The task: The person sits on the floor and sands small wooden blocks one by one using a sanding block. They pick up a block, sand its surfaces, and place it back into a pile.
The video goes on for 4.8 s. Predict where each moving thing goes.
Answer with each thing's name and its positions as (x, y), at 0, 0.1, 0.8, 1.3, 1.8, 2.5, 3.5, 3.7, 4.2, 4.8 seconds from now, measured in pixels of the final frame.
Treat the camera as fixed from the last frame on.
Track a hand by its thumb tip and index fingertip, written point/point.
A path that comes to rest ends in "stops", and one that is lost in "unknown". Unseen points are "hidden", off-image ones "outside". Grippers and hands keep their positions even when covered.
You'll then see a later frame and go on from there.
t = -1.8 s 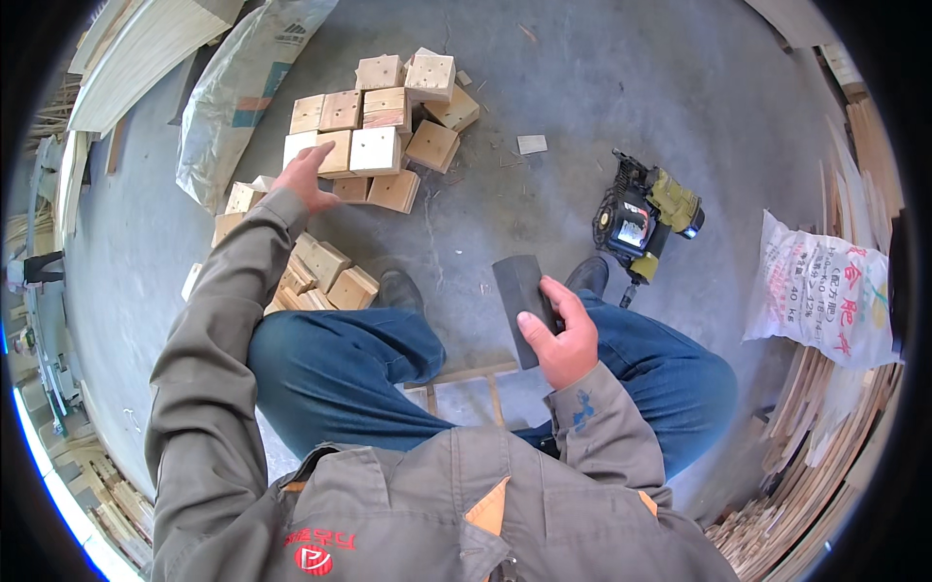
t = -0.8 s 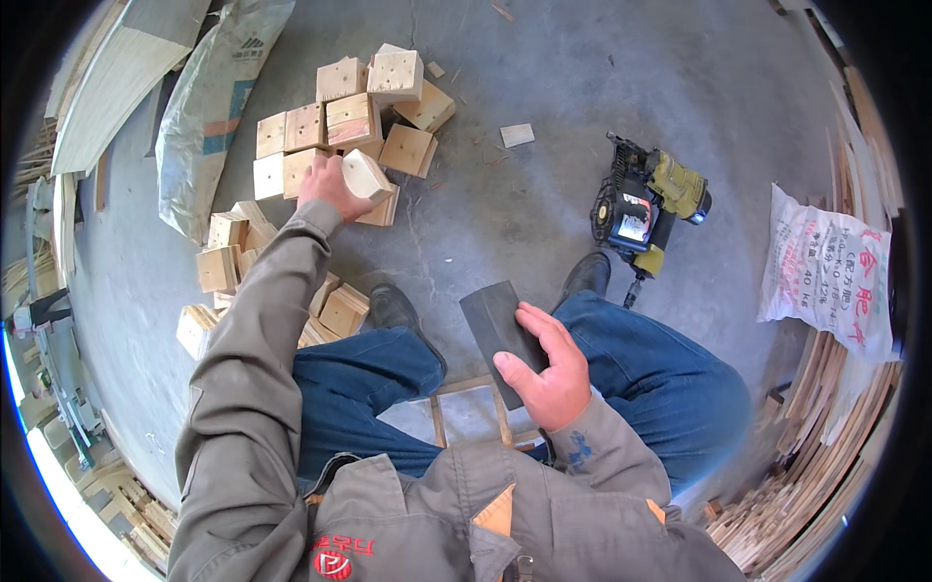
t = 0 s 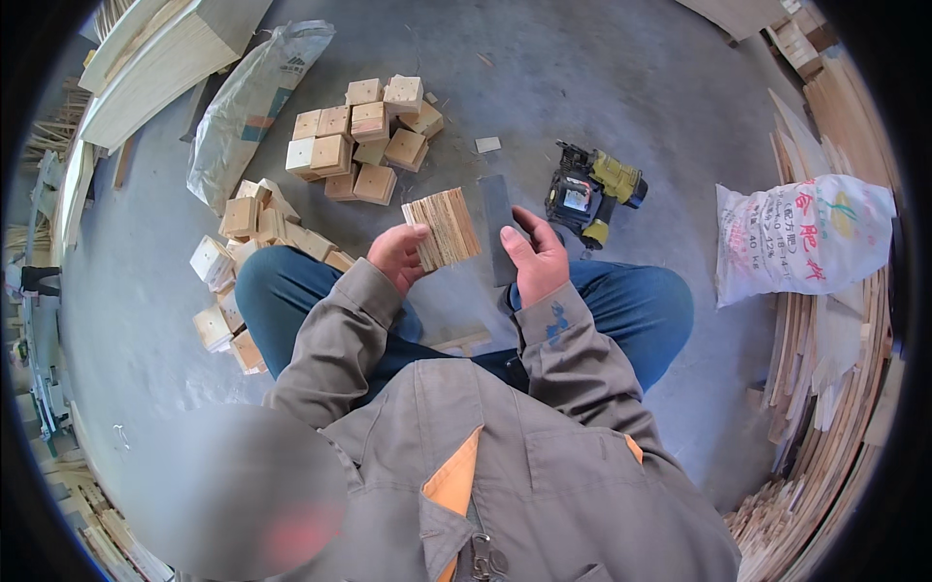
dark gray sanding block: (497, 228) (492, 236) (490, 235) (487, 233) (469, 198) (471, 198) (441, 255) (467, 200) (463, 206) (485, 209)
white-faced plywood block: (441, 228) (445, 237) (441, 230) (430, 218) (435, 224) (438, 228) (424, 210) (434, 226) (435, 236) (444, 238)
left hand: (423, 225)/(427, 222) (426, 229)/(432, 232) (401, 217)/(440, 210) (399, 211)/(431, 206) (414, 214)/(443, 213) (415, 215)/(447, 215) (402, 207)/(439, 205) (413, 218)/(445, 210) (431, 229)/(435, 200) (441, 238)/(435, 195)
right hand: (507, 231)/(514, 207) (503, 236)/(508, 212) (505, 231)/(495, 215) (487, 240)/(506, 205) (469, 209)/(486, 174) (470, 215)/(485, 178) (444, 291)/(451, 244) (471, 229)/(483, 188) (468, 232)/(484, 190) (492, 226)/(504, 185)

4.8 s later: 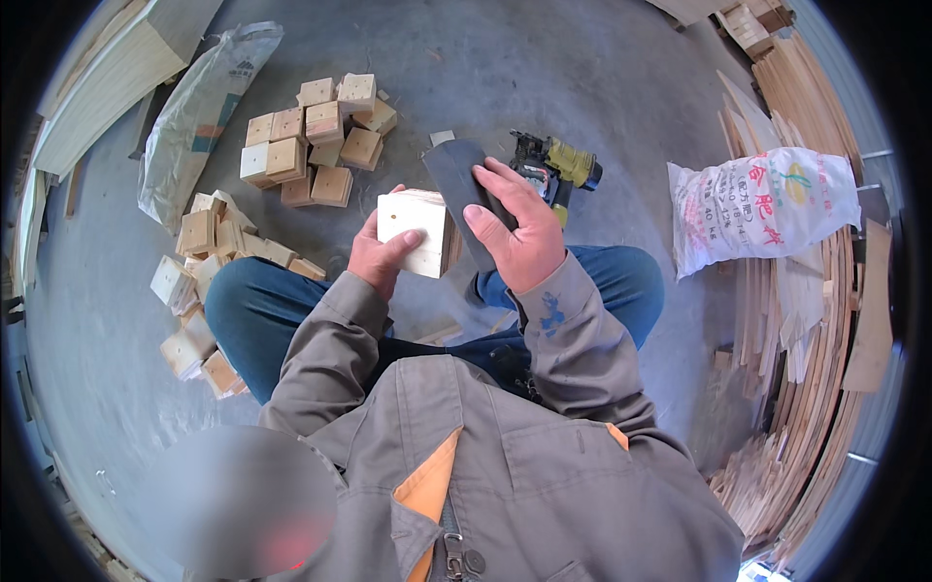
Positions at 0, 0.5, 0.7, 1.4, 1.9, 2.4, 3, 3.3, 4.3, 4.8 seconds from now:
dark gray sanding block: (466, 199) (497, 216) (479, 228) (494, 226) (494, 240) (507, 224) (491, 225) (488, 233) (469, 232) (467, 225)
white-faced plywood block: (418, 233) (430, 243) (427, 248) (438, 260) (432, 254) (430, 252) (426, 248) (433, 261) (404, 256) (399, 251)
left hand: (418, 233)/(404, 190) (426, 242)/(419, 199) (425, 247)/(420, 203) (433, 257)/(431, 212) (424, 252)/(429, 227) (410, 246)/(422, 225) (394, 231)/(427, 222) (393, 237)/(436, 230) (385, 216)/(434, 224) (374, 213)/(428, 216)
right hand: (474, 216)/(483, 176) (500, 228)/(499, 193) (490, 232)/(486, 200) (497, 224)/(499, 195) (505, 238)/(500, 210) (517, 219)/(514, 201) (502, 231)/(502, 204) (499, 233)/(499, 210) (484, 238)/(480, 210) (479, 235)/(486, 202)

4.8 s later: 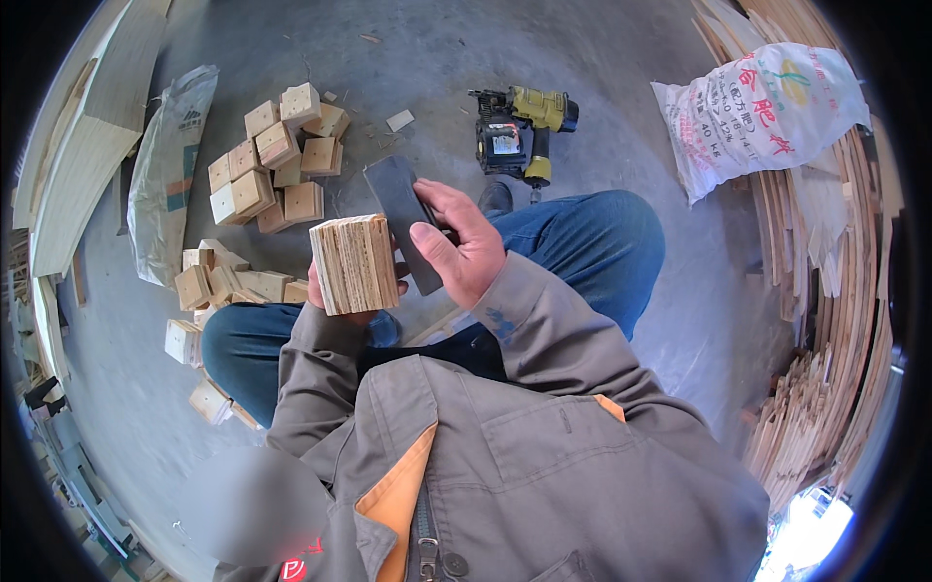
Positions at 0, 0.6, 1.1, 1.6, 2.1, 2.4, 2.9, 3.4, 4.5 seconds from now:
dark gray sanding block: (405, 224) (402, 219) (403, 222) (401, 224) (415, 207) (417, 230) (423, 224) (419, 221) (424, 209)
white-faced plywood block: (354, 265) (343, 258) (340, 257) (340, 259) (346, 259) (343, 266) (369, 248) (370, 245) (378, 245)
left hand: (320, 235)/(373, 221) (348, 262)/(366, 230) (391, 284)/(376, 233) (399, 278)/(381, 230) (318, 238)/(365, 220) (306, 243)/(361, 222) (327, 250)/(361, 218) (324, 235)/(365, 212) (354, 235)/(376, 221)
right hand: (419, 232)/(421, 192) (410, 228)/(418, 188) (407, 233)/(416, 191) (408, 234)/(416, 190) (427, 217)/(425, 182) (423, 226)/(419, 197) (438, 210)/(421, 196) stops

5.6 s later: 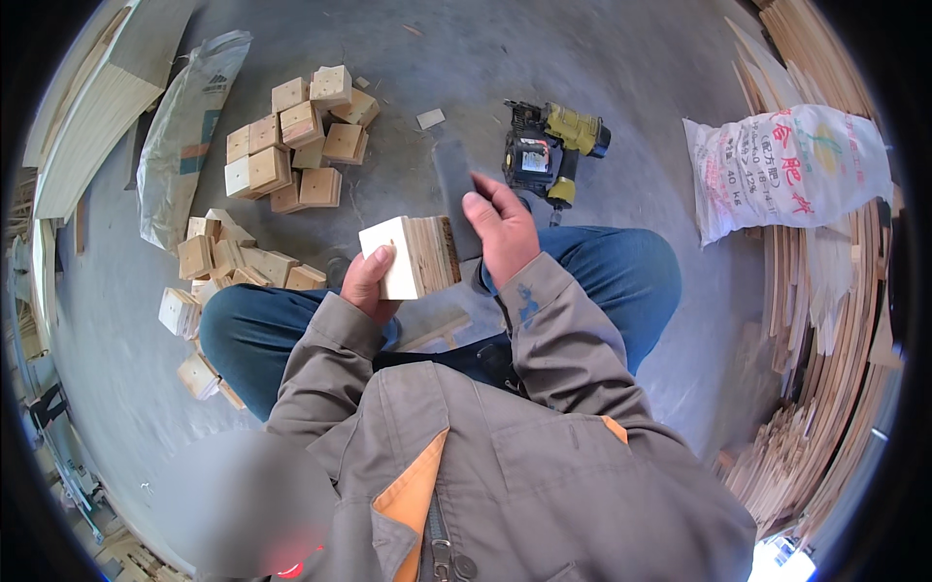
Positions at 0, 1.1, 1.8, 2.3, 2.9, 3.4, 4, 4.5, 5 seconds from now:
dark gray sanding block: (459, 199) (451, 220) (470, 226) (466, 229) (477, 217) (493, 215) (507, 219) (517, 231) (501, 240)
white-faced plywood block: (409, 258) (399, 257) (380, 231) (394, 237) (237, 230) (201, 391) (316, 432) (297, 422) (301, 406)
left hand: (380, 245)/(406, 232) (401, 255)/(382, 215) (381, 247)/(343, 200) (406, 253)/(360, 205) (255, 234)/(223, 202) (203, 394)/(191, 381) (312, 433)/(312, 433) (290, 426)/(297, 424) (306, 410)/(318, 407)
right hand: (466, 202)/(464, 183) (458, 229)/(467, 197) (471, 232)/(484, 206) (472, 224)/(473, 208) (488, 207)/(486, 195) (501, 204)/(500, 196) (510, 204)/(514, 198) (520, 213)/(525, 208) (495, 230)/(508, 219)

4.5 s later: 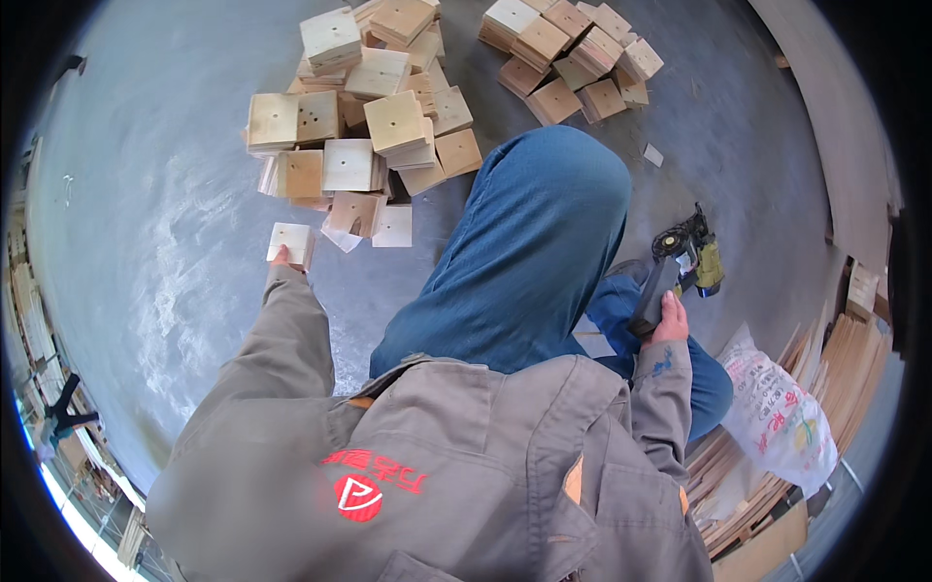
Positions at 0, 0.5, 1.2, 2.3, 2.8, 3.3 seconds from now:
dark gray sanding block: (652, 297) (645, 294) (677, 277) stops
white-faced plywood block: (290, 244) (306, 227) (402, 282) stops
tan wooden block: (540, 44) (540, 44) (540, 44) (539, 41) (527, 46) (604, 110)
left hand: (279, 242)/(283, 245) (304, 238)/(314, 244) (340, 200)/(334, 192) (544, 63)/(509, 14) (526, 57)/(494, 22) (600, 101)/(576, 104)
right hand: (671, 293)/(668, 289) (655, 289)/(657, 285) (688, 286)/(686, 270) (694, 284)/(683, 264) (693, 288)/(684, 269) (692, 285)/(690, 268)

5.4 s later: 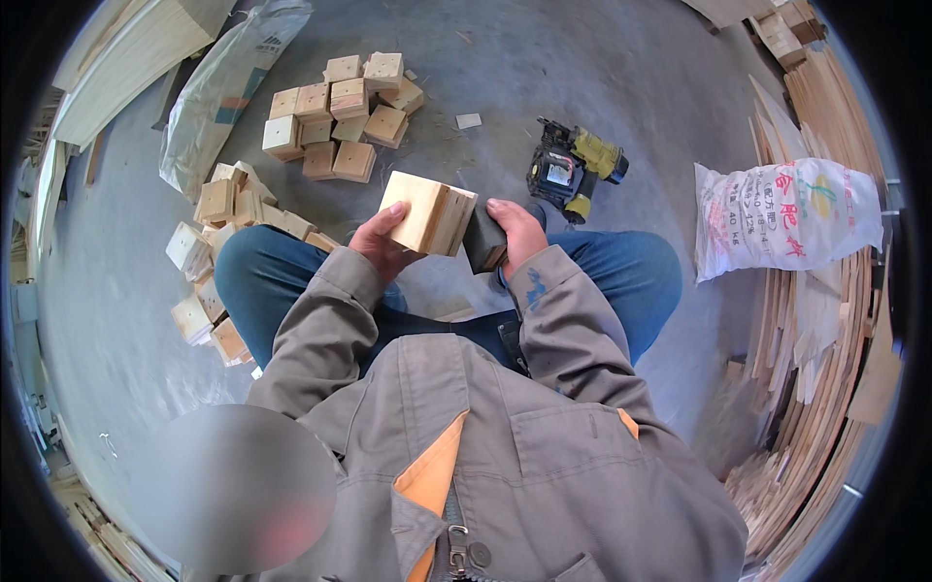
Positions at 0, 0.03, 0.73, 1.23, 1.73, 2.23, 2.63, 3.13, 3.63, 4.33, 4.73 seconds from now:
dark gray sanding block: (485, 236) (482, 236) (451, 211) (428, 220) (426, 213) (414, 208) (417, 205) (414, 207) (418, 205) (454, 176) (426, 204)
tan wooden block: (427, 214) (425, 212) (403, 199) (392, 186) (391, 188) (386, 185) (389, 180) (387, 183) (392, 181) (407, 197) (391, 187)
left hand: (399, 202)/(422, 198) (397, 200)/(423, 197) (384, 189)/(408, 193) (374, 182)/(403, 186) (383, 185)/(411, 188) (381, 188)/(407, 190) (378, 186)/(411, 187) (374, 188)/(405, 187) (377, 184)/(407, 184) (380, 186)/(410, 188) (366, 184)/(403, 184)
right hand: (493, 202)/(480, 201) (491, 201)/(479, 200) (446, 228)/(466, 181) (432, 252)/(440, 197) (431, 233)/(445, 185) (422, 237)/(435, 188) (427, 235)/(441, 186) (421, 241)/(433, 191) (425, 239)/(436, 189) (449, 212)/(464, 171) (429, 245)/(435, 195)

